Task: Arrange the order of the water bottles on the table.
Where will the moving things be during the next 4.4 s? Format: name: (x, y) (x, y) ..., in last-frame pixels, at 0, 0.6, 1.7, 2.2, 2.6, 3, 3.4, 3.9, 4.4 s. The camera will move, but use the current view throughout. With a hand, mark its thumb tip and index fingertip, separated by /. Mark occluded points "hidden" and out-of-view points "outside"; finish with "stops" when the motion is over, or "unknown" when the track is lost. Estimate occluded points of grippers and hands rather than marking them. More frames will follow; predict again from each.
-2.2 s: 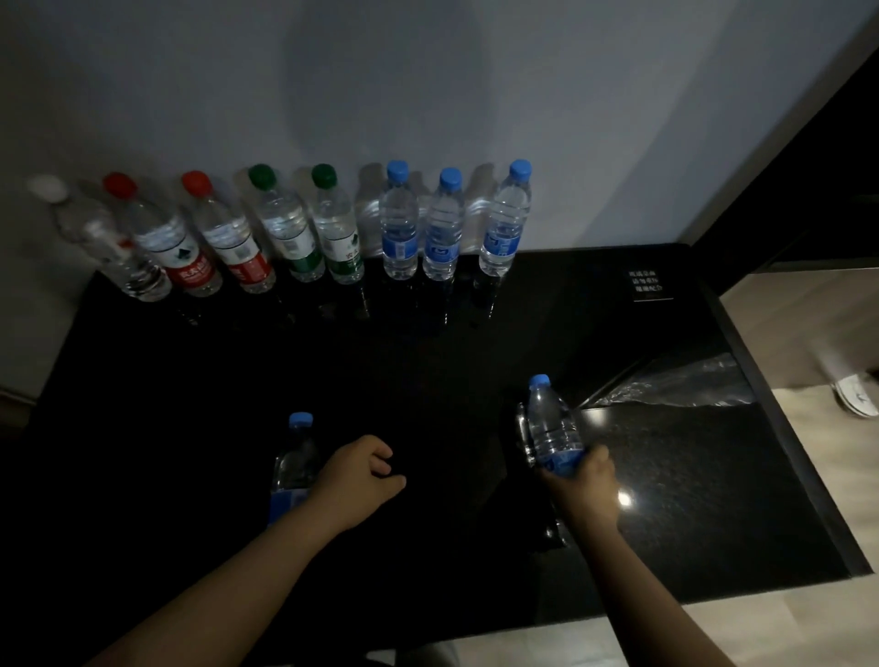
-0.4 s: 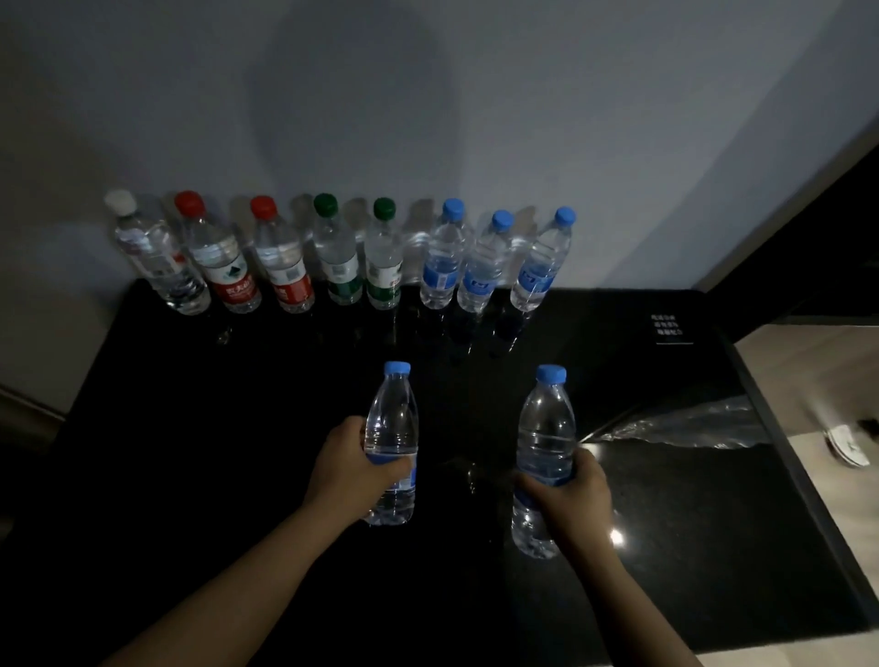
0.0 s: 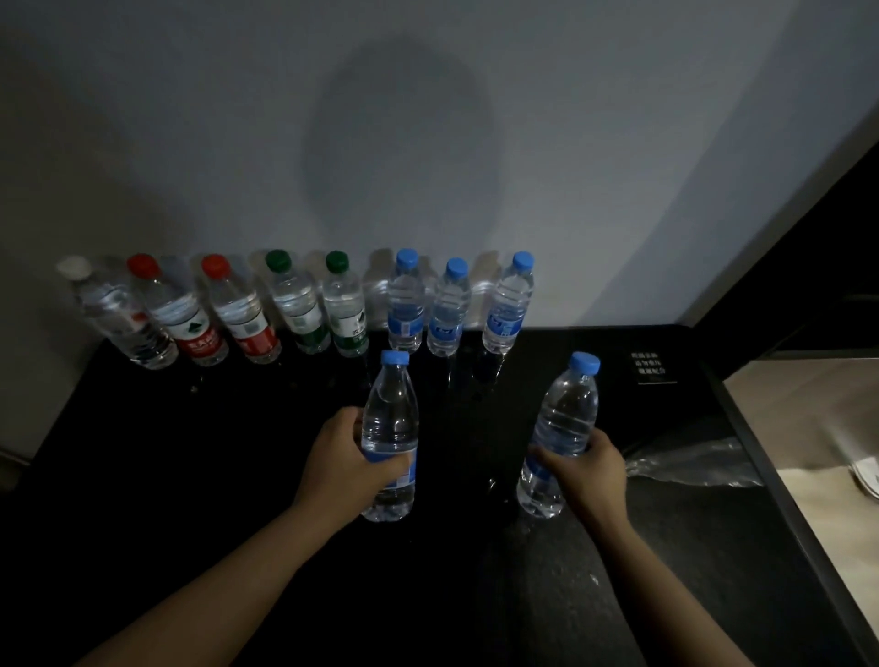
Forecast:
blue-capped water bottle: (560, 433) (562, 318) (554, 307) stops
small blue-capped water bottle: (390, 437) (409, 398) (426, 381) (533, 359) (586, 340) (602, 333) (595, 326) (599, 320) (592, 325)
left hand: (407, 451)/(385, 419) (423, 413)/(402, 379) (441, 398)/(423, 363) (555, 381)/(529, 346) (601, 360)/(580, 329) (614, 340)/(600, 314) (605, 336)/(592, 311) (612, 349)/(594, 328) (552, 429)/(538, 392)
right hand: (533, 454)/(558, 436) (540, 330)/(558, 324) (537, 333)/(571, 321) (607, 426)/(634, 401) (636, 438)/(664, 415) (646, 437)/(675, 417) (646, 430)/(675, 411) (653, 424)/(687, 402) (622, 452)/(635, 420)

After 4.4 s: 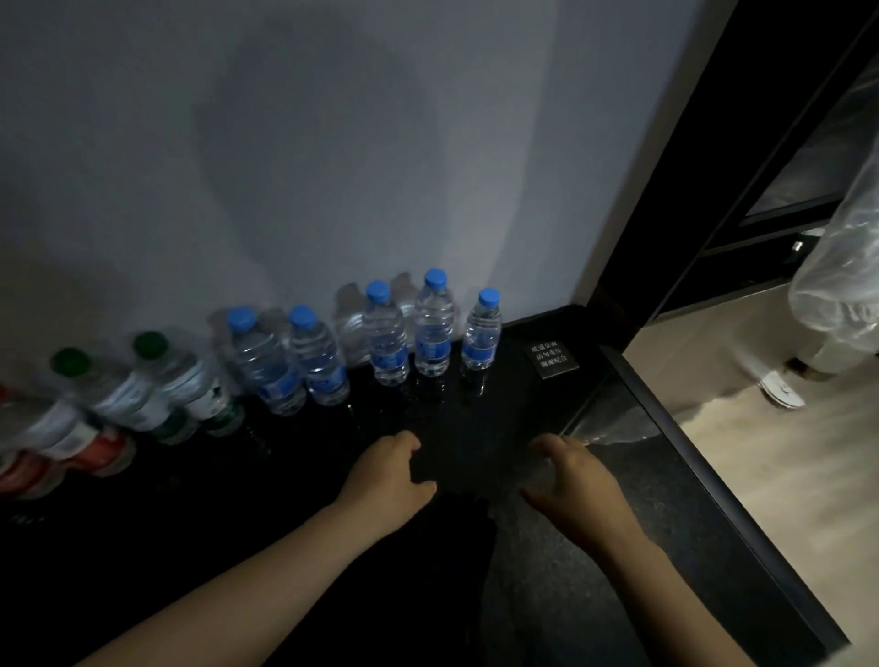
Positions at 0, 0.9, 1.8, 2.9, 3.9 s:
left hand: (438, 477)/(421, 434) outside/(6, 629) outside outside outside
right hand: (517, 480)/(525, 437) (167, 610)/(170, 548) outside outside outside

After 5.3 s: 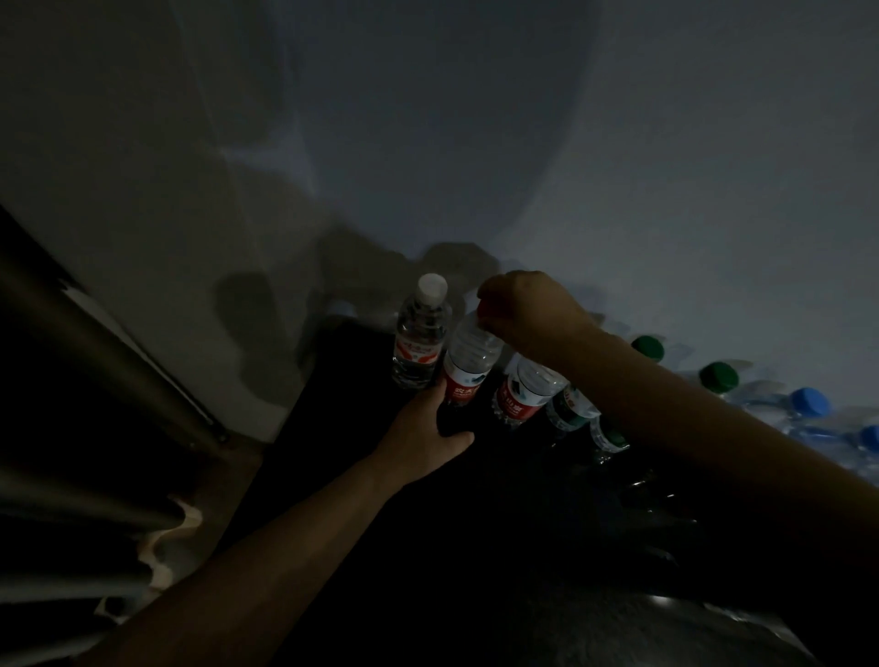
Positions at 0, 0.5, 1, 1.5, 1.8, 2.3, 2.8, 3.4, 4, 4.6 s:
red-capped water bottle: (526, 385) (526, 385) (526, 385) (526, 385) (526, 385) (554, 378) (553, 376) (548, 378) (528, 369) (527, 366)
left hand: (477, 433)/(446, 370) (484, 435)/(454, 363) (487, 440)/(451, 366) (483, 433)/(450, 357) (483, 434)/(452, 360) (505, 450)/(478, 388) (526, 446)/(496, 384) (534, 449)/(505, 379) (529, 447)/(495, 373) (522, 451)/(488, 380)
right hand: (481, 315)/(482, 298) (489, 315)/(487, 295) (489, 318)/(489, 309) (481, 320)/(482, 302) (478, 326)/(484, 277) (559, 335)/(567, 308) (558, 346)/(561, 322) (558, 344)/(568, 330) (538, 337)/(543, 321) (552, 339)/(566, 297)

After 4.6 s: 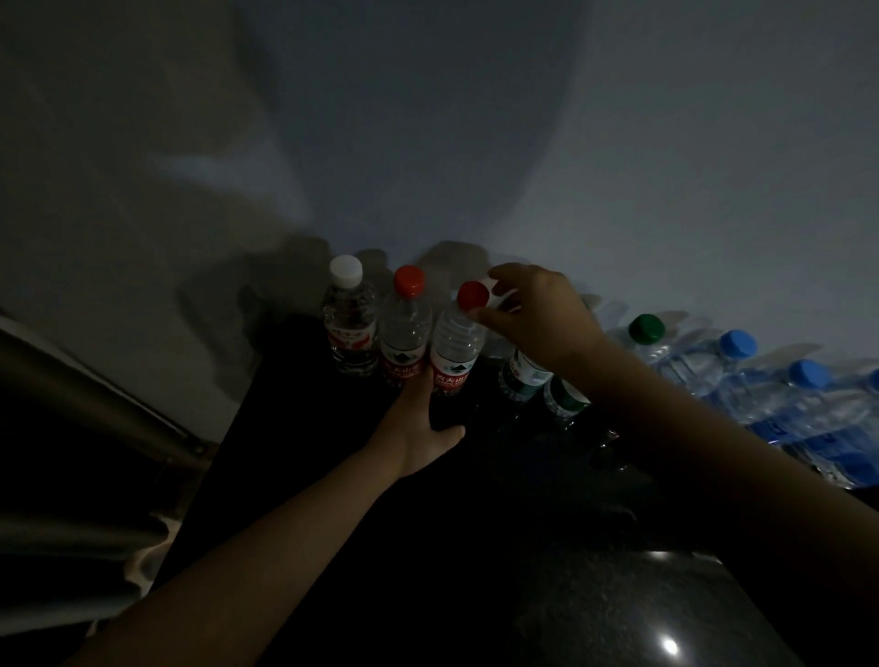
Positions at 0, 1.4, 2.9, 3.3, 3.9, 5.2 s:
green-capped water bottle: (529, 366) (537, 348) (512, 352) stops
green-capped water bottle: (582, 384) (582, 384) (582, 384) (613, 374) (604, 377) (575, 369)
left hand: (465, 426)/(429, 359) (525, 429)/(494, 367) (524, 449)/(493, 385) (557, 464)/(527, 396) (580, 447)/(548, 382) (564, 443)/(530, 370)
right hand: (472, 309)/(486, 264) (565, 314)/(566, 297) (589, 322)/(595, 291) (644, 335)/(632, 309) (627, 344)/(634, 325) (584, 338)/(596, 323)

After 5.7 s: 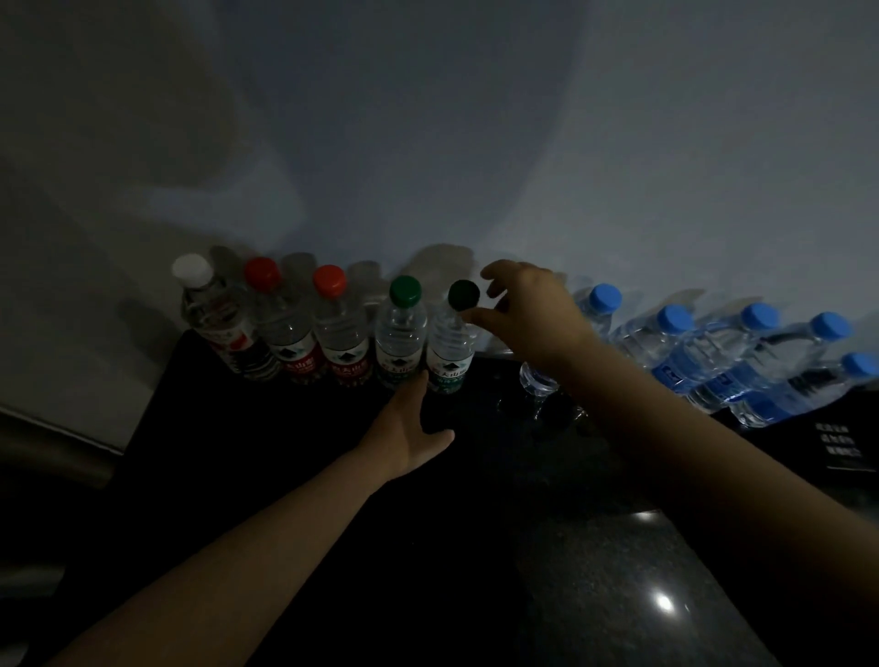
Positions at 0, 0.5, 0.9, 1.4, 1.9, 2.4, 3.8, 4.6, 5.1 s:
blue-capped water bottle: (569, 344) (570, 346) (570, 343) (563, 347) (562, 346) (562, 346) (536, 345) (507, 342) (507, 342)
left hand: (451, 429)/(421, 368) (498, 443)/(472, 382) (521, 442)/(497, 380) (549, 434)/(525, 370) (556, 429)/(528, 363) (556, 423)/(532, 354) (536, 427)/(500, 358) (512, 424)/(473, 360) (510, 423)/(474, 359)
right hand: (462, 310)/(480, 266) (589, 312)/(603, 287) (597, 303)/(595, 284) (595, 315)/(587, 288) (587, 310)/(591, 287) (598, 316)/(590, 288) (553, 313)/(554, 289) (517, 311)/(519, 284) (516, 313)/(519, 286)

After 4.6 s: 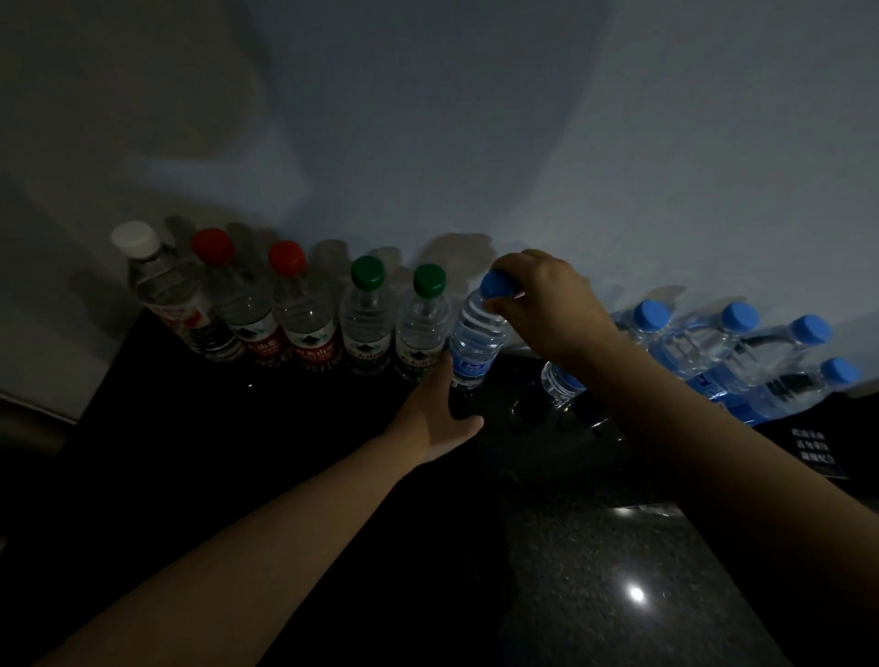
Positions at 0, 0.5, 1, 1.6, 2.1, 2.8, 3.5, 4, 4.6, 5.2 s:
blue-capped water bottle: (600, 358) (600, 358) (600, 358) (612, 357) (608, 352) (603, 350) (567, 341) (544, 340) (531, 342) (536, 342)
left hand: (481, 417)/(446, 349) (479, 416)/(446, 348) (475, 430)/(450, 366) (545, 453)/(521, 379) (571, 445)/(547, 370) (593, 430)/(568, 353) (571, 429)/(536, 352) (549, 430)/(510, 355) (536, 429)/(497, 357) (536, 430)/(500, 356)
right hand: (487, 299)/(491, 270) (486, 301)/(492, 273) (510, 310)/(518, 262) (649, 326)/(655, 291) (634, 318)/(654, 302) (640, 323)/(646, 297) (593, 312)/(598, 282) (565, 312)/(571, 284) (548, 312)/(554, 283) (556, 312)/(562, 286)

